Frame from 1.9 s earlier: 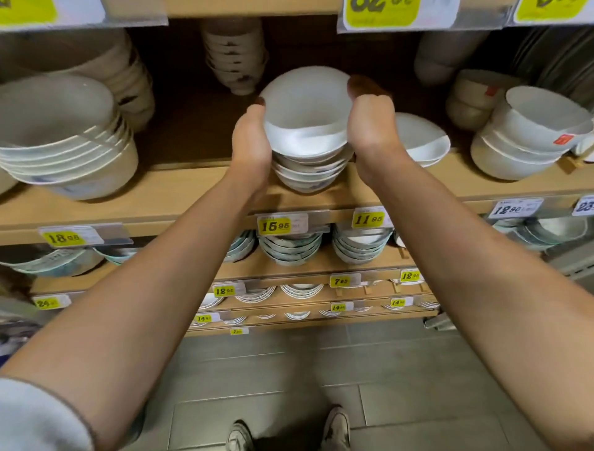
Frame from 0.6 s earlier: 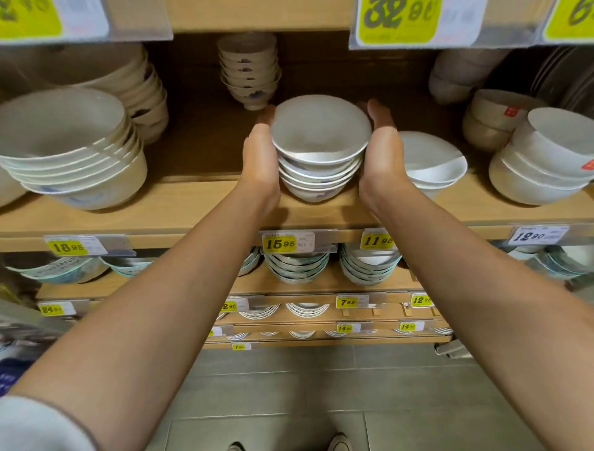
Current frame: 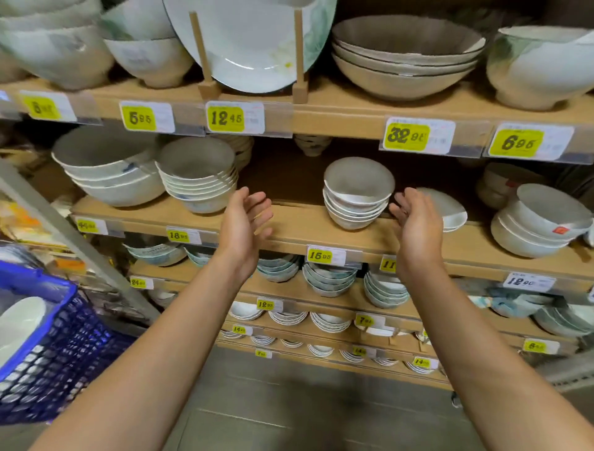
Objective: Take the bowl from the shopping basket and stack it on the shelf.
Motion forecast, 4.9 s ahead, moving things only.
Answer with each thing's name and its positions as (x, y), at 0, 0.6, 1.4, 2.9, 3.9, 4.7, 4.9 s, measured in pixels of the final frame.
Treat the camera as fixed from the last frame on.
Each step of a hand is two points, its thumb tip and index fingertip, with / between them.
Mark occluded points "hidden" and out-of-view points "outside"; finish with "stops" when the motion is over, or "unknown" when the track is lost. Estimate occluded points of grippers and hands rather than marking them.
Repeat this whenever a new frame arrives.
white ceramic bowl with blue motif: hidden outside outside outside outside (279, 283) (311, 268)
left hand: (246, 190)/(270, 194) outside outside outside outside (263, 239)/(274, 244) (292, 230)/(302, 232)
right hand: (406, 195)/(400, 189) (78, 264)/(62, 267) outside outside outside (301, 294)/(318, 294) (351, 275)/(350, 271)

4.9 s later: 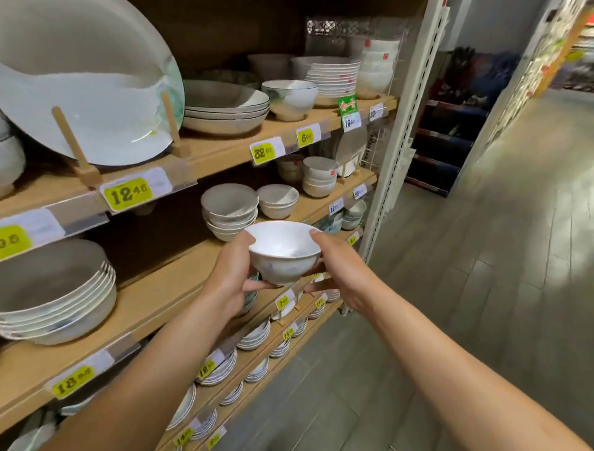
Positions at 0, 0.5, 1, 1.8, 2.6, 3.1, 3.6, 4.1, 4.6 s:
white ceramic bowl with blue motif: (283, 250) (260, 206) (232, 188) (226, 196) (220, 191) (221, 192) (222, 192) stops
left hand: (252, 239)/(260, 235) (246, 213)/(245, 199) (227, 194)/(213, 194) (210, 200)/(211, 203) (192, 196)/(187, 202) (198, 198)/(208, 201) (203, 199)/(215, 203) (203, 226)/(195, 222) outside/(90, 437)
right hand: (311, 231)/(300, 236) (285, 189)/(276, 195) (254, 171)/(244, 175) (244, 179)/(237, 182) (239, 169)/(232, 185) (236, 180)/(229, 188) (239, 177)/(233, 186) (269, 185)/(256, 185) (225, 299)/(212, 307)

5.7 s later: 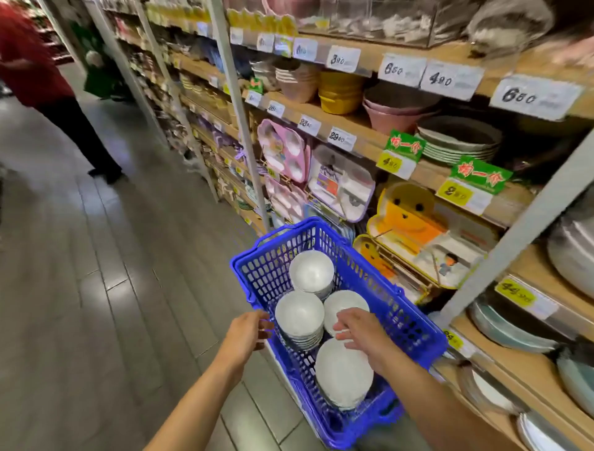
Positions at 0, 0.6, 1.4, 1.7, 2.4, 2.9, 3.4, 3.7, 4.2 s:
white ceramic bowl with blue motif: (311, 271) (311, 271) (317, 256) (343, 242) outside hidden hidden outside outside
left hand: (261, 314)/(274, 318) (294, 269)/(294, 270) (306, 245)/(303, 247) (332, 223)/(332, 222) outside unknown
right hand: (340, 317)/(335, 320) (322, 293)/(332, 295) (334, 267)/(339, 262) (365, 255)/(367, 250) outside unknown

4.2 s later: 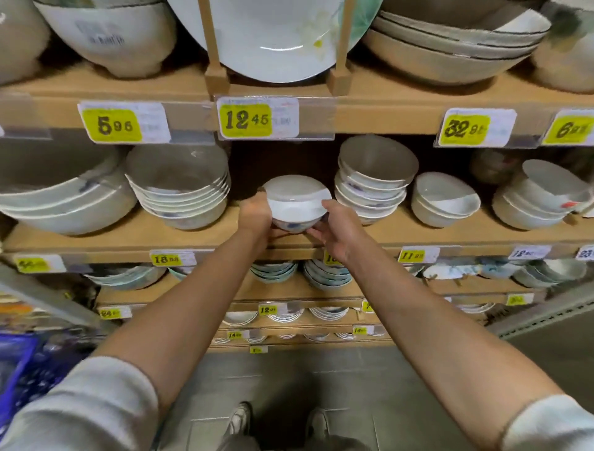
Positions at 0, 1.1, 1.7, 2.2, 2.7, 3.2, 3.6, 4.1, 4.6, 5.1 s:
left hand: (269, 200)/(278, 197) (226, 205)/(249, 216) outside outside outside outside outside outside outside outside/(18, 431)
right hand: (320, 206)/(313, 200) (319, 221)/(314, 225) (27, 353)/(9, 369) outside outside outside outside outside outside outside

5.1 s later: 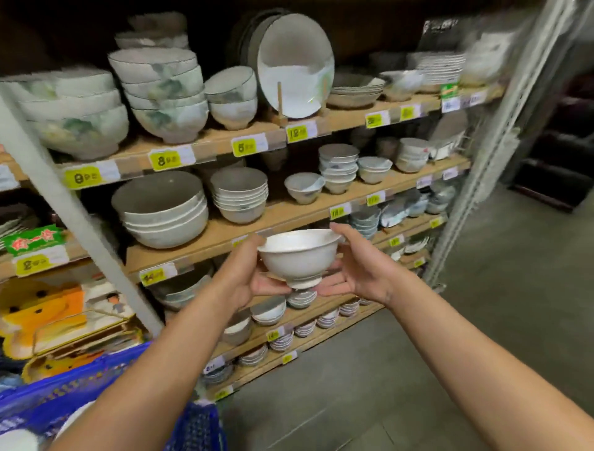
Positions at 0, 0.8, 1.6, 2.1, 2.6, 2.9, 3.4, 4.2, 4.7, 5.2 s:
white ceramic footed bowl: (299, 257) (339, 178) (305, 167) (304, 174) (304, 178) stops
left hand: (271, 246)/(283, 245) (321, 163)/(328, 176) (284, 163)/(290, 171) (281, 173)/(283, 180) (282, 179)/(285, 185) (284, 182)/(287, 187) (283, 180)/(286, 184) (276, 207)/(281, 207) (182, 371)/(192, 354) outside
right hand: (328, 227)/(313, 247) (359, 163)/(344, 175) (325, 159)/(317, 168) (324, 169)/(318, 175) (326, 177)/(322, 178) (324, 176)/(321, 177) (323, 175)/(321, 179) (308, 191)/(303, 192) (222, 295)/(218, 300) (139, 391)/(139, 402)

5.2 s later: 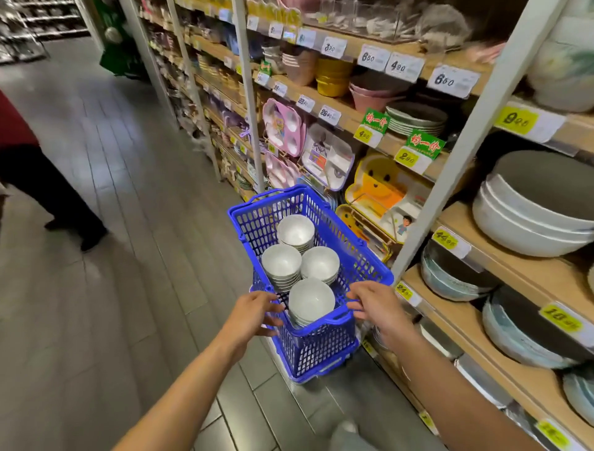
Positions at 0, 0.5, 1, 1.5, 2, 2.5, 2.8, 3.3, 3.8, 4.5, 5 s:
white ceramic footed bowl: (311, 300) (311, 300) (312, 301) (316, 284) (339, 223) (452, 242) outside outside outside outside outside
left hand: (267, 297)/(279, 298) (293, 265)/(297, 268) (304, 296)/(294, 301) (303, 277)/(304, 284) (322, 213)/(328, 208) (441, 210)/(453, 221) (586, 304)/outside outside outside outside outside
right hand: (354, 286)/(347, 291) (329, 277)/(329, 283) (328, 293)/(332, 299) (337, 275)/(339, 283) (367, 232)/(363, 240) (513, 255)/(496, 263) outside outside outside outside outside

